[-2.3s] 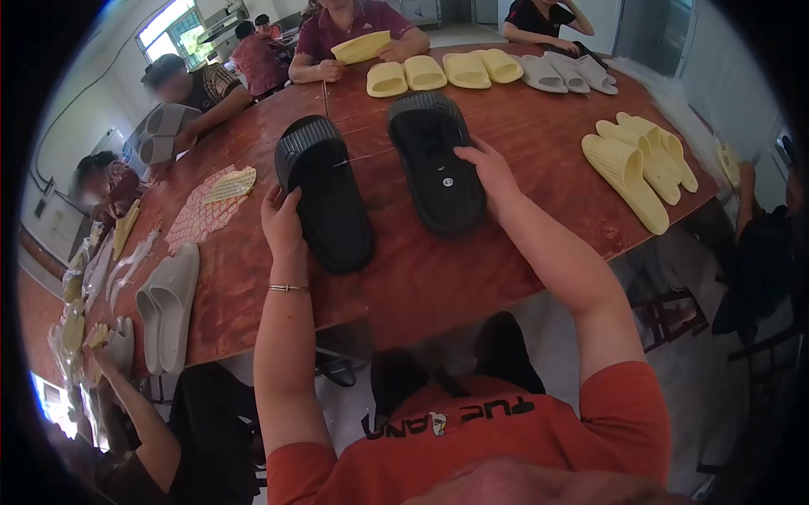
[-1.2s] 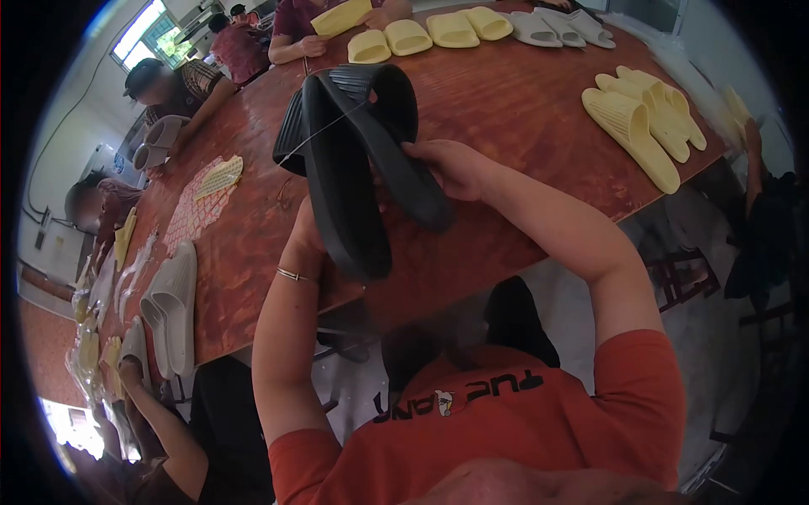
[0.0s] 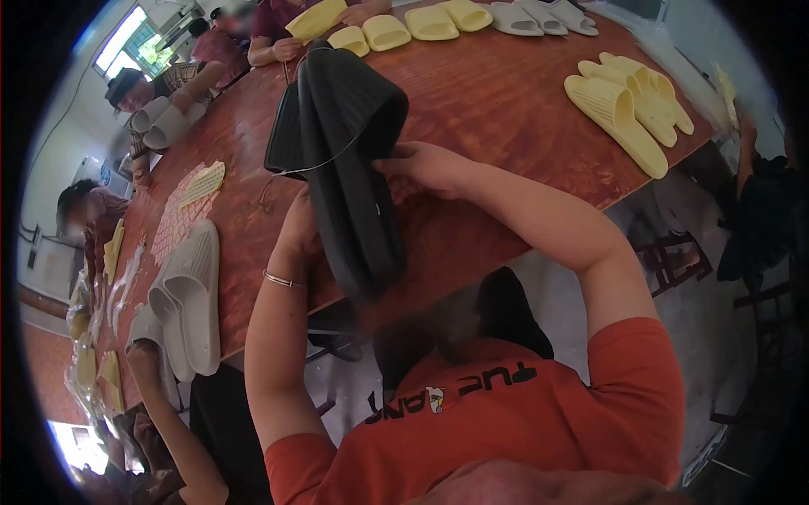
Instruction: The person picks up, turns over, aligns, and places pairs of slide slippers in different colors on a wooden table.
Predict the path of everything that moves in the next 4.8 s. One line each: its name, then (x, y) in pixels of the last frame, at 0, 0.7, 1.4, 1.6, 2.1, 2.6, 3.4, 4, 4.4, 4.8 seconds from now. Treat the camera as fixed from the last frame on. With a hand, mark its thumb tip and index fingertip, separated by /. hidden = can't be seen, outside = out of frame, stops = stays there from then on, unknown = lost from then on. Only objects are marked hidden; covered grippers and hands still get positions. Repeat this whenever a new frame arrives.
black slide slipper (left foot): (316, 177) (322, 167) (309, 170) (312, 169) (333, 192) stops
black slide slipper (right foot): (364, 164) (367, 149) (388, 132) (389, 131) (402, 145) stops
left hand: (332, 182)/(345, 174) (335, 182)/(347, 178) (274, 169)/(280, 171) (281, 169)/(286, 169) (307, 177)/(280, 160) (317, 185)/(293, 161) stops
right hand: (374, 164)/(365, 171) (376, 172)/(370, 183) (416, 100)/(409, 108) (416, 105)/(413, 109) (429, 102)/(443, 92) (426, 125)/(434, 109) stops

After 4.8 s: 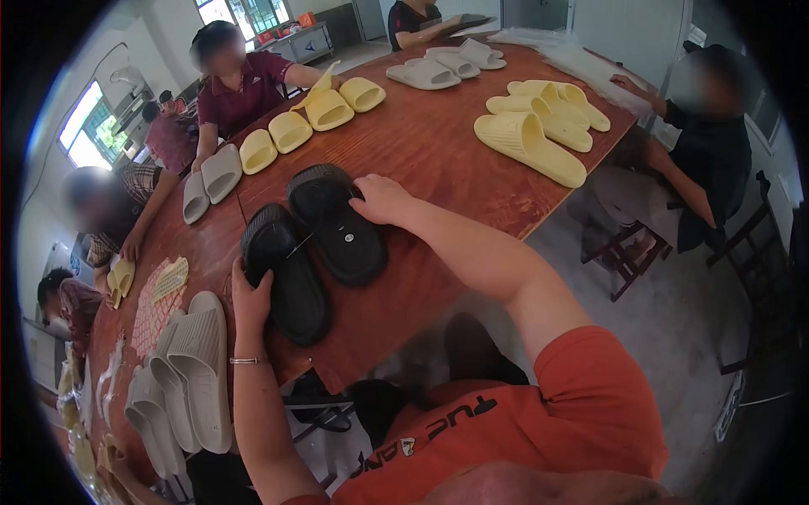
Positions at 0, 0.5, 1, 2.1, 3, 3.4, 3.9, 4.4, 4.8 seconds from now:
black slide slipper (left foot): (284, 273) (284, 273) (285, 273) (289, 275) (283, 276) (282, 277) (280, 276) (297, 270) (311, 266)
black slide slipper (right foot): (336, 223) (336, 224) (336, 225) (334, 230) (338, 216) (337, 216) (339, 217) (335, 205) (342, 200)
left hand: (268, 273)/(242, 255) (267, 273)/(242, 255) (266, 272)/(243, 255) (260, 272)/(244, 257) (241, 264)/(243, 264) (241, 263)/(242, 265) stops
right hand: (352, 202)/(360, 189) (352, 203)/(358, 189) (351, 203)/(358, 190) (350, 207)/(354, 192) (366, 188)/(365, 191) (366, 188)/(365, 191) (362, 182)/(361, 179) (303, 235)/(323, 209) (310, 231)/(317, 212)

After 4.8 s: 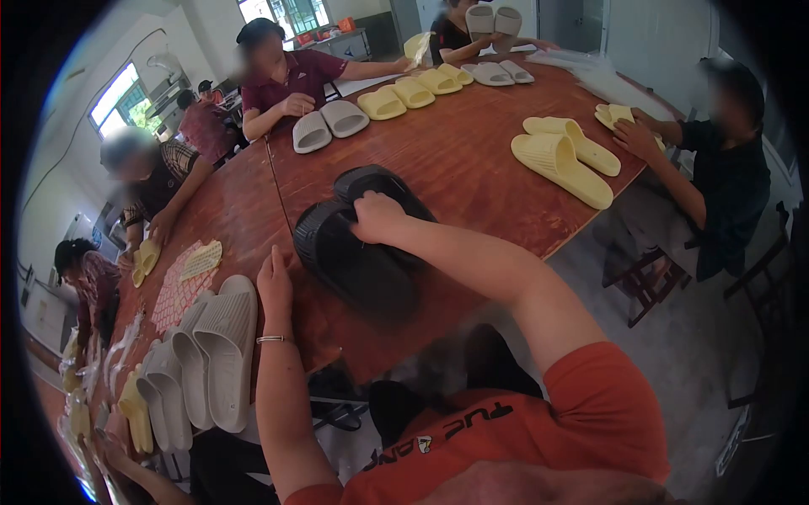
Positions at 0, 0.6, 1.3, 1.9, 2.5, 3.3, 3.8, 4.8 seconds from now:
black slide slipper (left foot): (351, 261) (511, 273) (565, 174) (562, 182) stops
black slide slipper (right foot): (386, 202) (511, 201) (559, 140) (566, 147) stops
gray slide slipper (left foot): (191, 362) (191, 362) (191, 362) (191, 362) (197, 316) (345, 258) (340, 260) (339, 243)
gray slide slipper (right foot): (229, 351) (229, 351) (229, 351) (229, 351) (240, 339) (433, 215) (415, 230) (399, 214)
left hand: (277, 248)/(289, 257) (282, 249)/(289, 257) (292, 252)/(289, 255) (229, 299)/(214, 285) (213, 326)/(203, 337) (325, 240)/(309, 232) (320, 253)/(302, 241) (317, 248)/(303, 232)
right hand: (354, 228)/(362, 211) (516, 236)/(515, 219) (582, 134)/(578, 121) (435, 192)/(428, 184) (434, 195)/(428, 186) (458, 167)/(453, 164) (421, 197)/(422, 181) (418, 204)/(414, 167)

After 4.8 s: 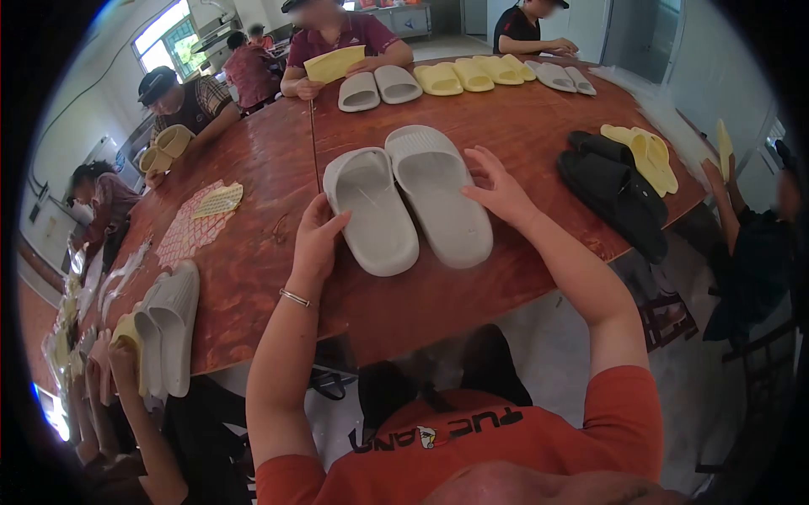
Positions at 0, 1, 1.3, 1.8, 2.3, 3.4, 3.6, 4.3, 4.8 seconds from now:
gray slide slipper (left foot): (370, 211) (374, 212) (373, 215) (342, 215) (364, 202) (335, 202) (337, 203) (337, 194) (323, 203)
gray slide slipper (right foot): (440, 194) (446, 199) (445, 198) (466, 182) (424, 175) (418, 176) (417, 173) (385, 189) (373, 202)
left hand: (347, 212)/(334, 191) (351, 216)/(336, 193) (352, 217)/(340, 195) (316, 212)/(306, 198) (335, 208)/(338, 190) (309, 205)/(315, 194) (312, 206)/(317, 194) (341, 211)/(350, 196) (341, 210)/(363, 203)
right hand: (463, 190)/(467, 150) (468, 188)/(465, 158) (468, 189)/(463, 159) (491, 167)/(491, 144) (446, 186)/(431, 170) (449, 170)/(438, 158) (448, 167)/(438, 155) (405, 200)/(395, 184) (391, 216)/(384, 200)

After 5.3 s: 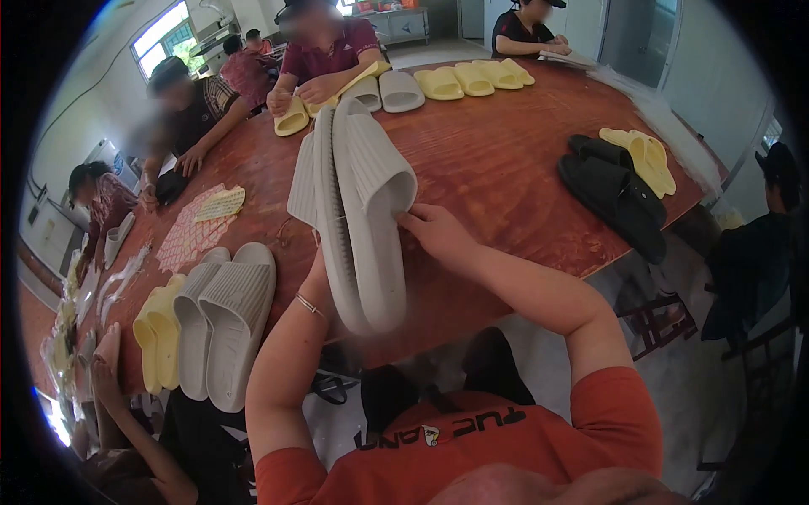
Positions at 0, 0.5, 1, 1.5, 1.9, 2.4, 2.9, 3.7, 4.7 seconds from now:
gray slide slipper (left foot): (321, 212) (324, 216) (330, 221) (330, 205) (336, 204) (399, 245) (450, 291) (601, 191) (601, 198)
gray slide slipper (right foot): (375, 212) (373, 215) (373, 218) (380, 214) (421, 183) (463, 208) (454, 213) (608, 159) (619, 173)
gray slide slipper (left foot): (196, 326) (196, 326) (196, 326) (196, 326) (196, 326) (196, 326) (196, 326) (196, 326) (382, 230)
gray slide slipper (right foot): (238, 324) (238, 324) (238, 324) (238, 324) (238, 324) (238, 324) (238, 324) (238, 324) (441, 184)
left hand: (339, 208)/(373, 209) (347, 211)/(379, 211) (347, 215)/(376, 214) (347, 217)/(373, 212) (334, 214)/(336, 206) (360, 217)/(347, 206) (326, 203)/(327, 202) (250, 314)/(236, 292) (362, 166)/(341, 182)
right hand: (396, 217)/(388, 220) (395, 217)/(389, 227) (390, 216)/(388, 230) (397, 214)/(393, 228) (449, 181)/(447, 184) (447, 210)/(464, 194) (471, 251)/(468, 233) (614, 167)/(622, 170) (485, 160)/(483, 150)

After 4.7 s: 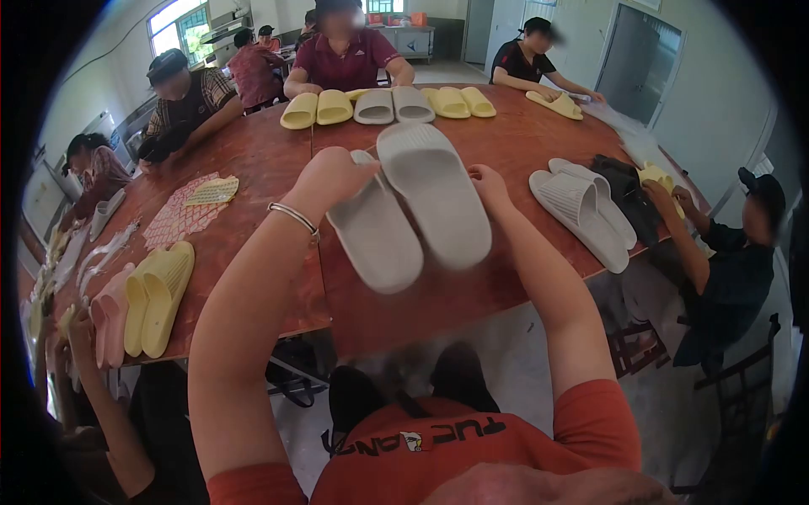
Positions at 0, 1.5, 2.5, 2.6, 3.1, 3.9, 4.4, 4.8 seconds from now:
gray slide slipper (left foot): (375, 227) (334, 202) (358, 212) (346, 205) (345, 207) (363, 232) stops
gray slide slipper (right foot): (434, 192) (418, 194) (408, 214) (408, 210) (438, 197) (438, 211) (432, 218) (431, 220)
left hand: (365, 168)/(343, 180) (330, 202)/(350, 194) (355, 208)/(365, 207) (345, 205)/(355, 203) (323, 201)/(324, 201) (339, 210)/(328, 198) (340, 211)/(330, 203) (339, 206)/(317, 193)
right hand: (473, 176)/(472, 167) (438, 197)/(424, 197) (421, 211)/(409, 211) (428, 203)/(417, 203) (464, 178)/(453, 180) (459, 183)/(459, 183) (447, 197)/(458, 192) (455, 188)/(469, 181)

